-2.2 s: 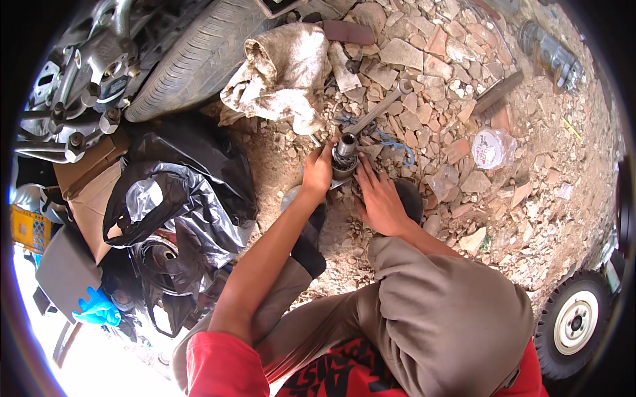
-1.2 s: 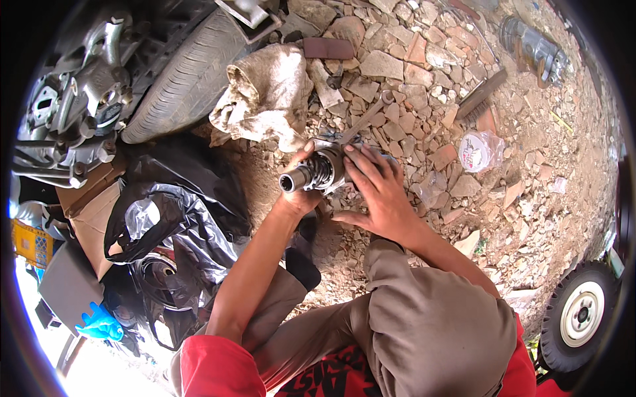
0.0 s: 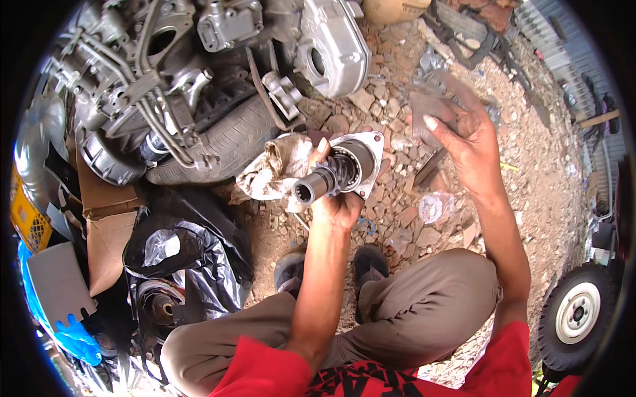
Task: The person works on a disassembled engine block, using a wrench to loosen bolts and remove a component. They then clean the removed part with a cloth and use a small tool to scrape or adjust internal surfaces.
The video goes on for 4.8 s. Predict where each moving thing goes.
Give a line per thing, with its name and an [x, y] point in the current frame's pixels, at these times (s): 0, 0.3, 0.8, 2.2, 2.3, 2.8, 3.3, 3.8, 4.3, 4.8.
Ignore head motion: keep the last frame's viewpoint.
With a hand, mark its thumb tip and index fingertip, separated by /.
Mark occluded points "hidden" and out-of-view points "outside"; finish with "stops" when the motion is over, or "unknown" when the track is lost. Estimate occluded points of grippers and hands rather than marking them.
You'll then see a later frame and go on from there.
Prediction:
metal gear shaft with bearing and flange: [340, 172] [342, 153] [303, 172] [329, 173] [331, 173] [335, 180] [335, 179] [337, 177] [319, 167] [312, 166]
small gray-brown piece of sandpaper: [429, 113] [438, 110] [393, 125] [381, 124] [382, 124] [379, 130] [379, 129] [384, 128] [383, 126] [376, 132]
left hand: [318, 142]/[347, 129] [308, 119]/[337, 100] [263, 143]/[300, 118] [294, 155]/[301, 120] [295, 156]/[304, 121] [304, 164]/[299, 126] [301, 165]/[298, 129] [302, 159]/[296, 131] [282, 149]/[300, 130] [274, 149]/[298, 128]
right hand: [430, 121]/[432, 82] [423, 97]/[411, 78] [351, 119]/[363, 112] [340, 119]/[351, 102] [341, 119]/[354, 105] [338, 125]/[352, 117] [340, 123]/[353, 120] [350, 121]/[362, 122] [360, 117]/[368, 115] [343, 128]/[348, 115]

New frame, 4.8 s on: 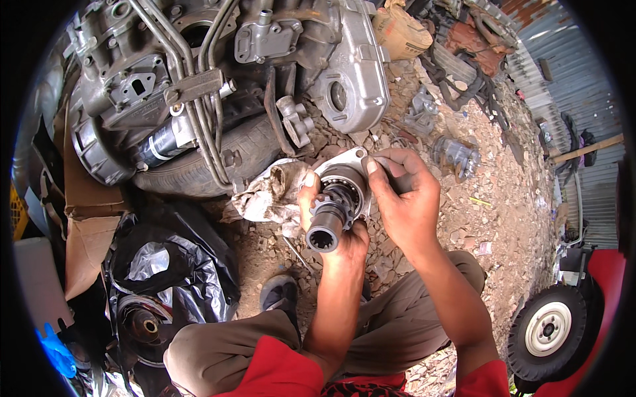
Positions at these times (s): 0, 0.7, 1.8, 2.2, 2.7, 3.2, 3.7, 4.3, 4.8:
metal gear shaft with bearing and flange: [337, 198] [344, 200] [344, 199] [332, 197] [347, 204] [338, 207] [338, 208] [339, 208] [318, 208]
small gray-brown piece of sandpaper: [390, 173] [385, 173] [385, 162] [394, 169] [395, 174] [391, 189] [393, 192] [408, 194] [416, 183]
left hand: [304, 178]/[324, 160] [309, 180]/[319, 166] [312, 177]/[317, 161] [298, 171]/[314, 161] [327, 170]/[332, 163] [338, 174]/[336, 170] [338, 175]/[337, 174] [332, 177]/[334, 176] [299, 177]/[322, 168]
right hand: [370, 168]/[375, 157] [370, 166]/[372, 159] [366, 156]/[368, 148] [390, 160]/[391, 146] [388, 173]/[386, 157] [385, 193]/[382, 175] [388, 199]/[386, 182] [403, 198]/[403, 184] [399, 184]/[402, 168]

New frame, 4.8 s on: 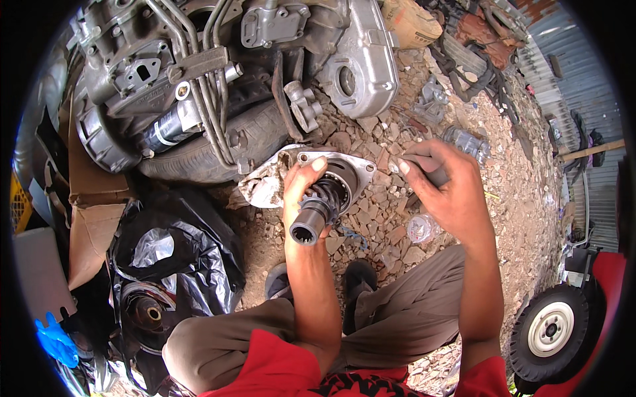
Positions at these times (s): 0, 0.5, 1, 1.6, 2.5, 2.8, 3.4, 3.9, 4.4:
metal gear shaft with bearing and flange: [326, 193] [340, 206] [355, 208] [382, 230] [362, 171] [354, 170] [354, 177] [368, 180] [352, 178]
small gray-brown piece of sandpaper: [427, 169] [405, 178] [404, 181] [402, 190] [418, 160] [412, 166] [404, 171] [414, 153] [403, 165]
left hand: [307, 160]/[331, 152] [332, 185]/[342, 154] [374, 188]/[362, 161] [401, 225]/[392, 170] [329, 148]/[361, 142] [319, 146]/[347, 144] [327, 159]/[344, 146] [354, 160]/[347, 141] [334, 155]/[343, 145]
right hand: [409, 169]/[412, 153] [393, 172]/[393, 171] [392, 176]/[396, 163] [395, 193]/[392, 179] [406, 155]/[410, 144] [398, 164]/[406, 149] [395, 174]/[394, 158] [392, 152]/[404, 129] [386, 158]/[393, 148]

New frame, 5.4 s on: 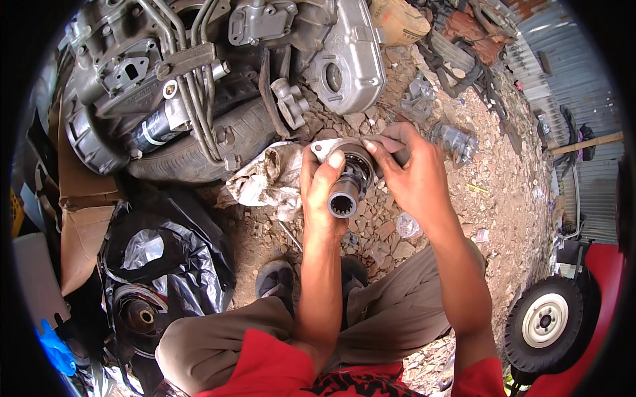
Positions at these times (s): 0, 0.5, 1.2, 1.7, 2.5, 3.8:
small gray-brown piece of sandpaper: [390, 147] [394, 139] [384, 137] [383, 150] [385, 155] [392, 170]
left hand: [331, 153]/[334, 141] [335, 155]/[342, 146] [326, 143]/[339, 146] [312, 144]/[336, 144] [317, 150]/[336, 144] [319, 153]/[335, 142]
right hand: [377, 148]/[383, 139] [377, 142]/[388, 138] [373, 138]/[382, 136] [369, 149]/[377, 141] [369, 147]/[375, 149] [376, 157]/[381, 154]

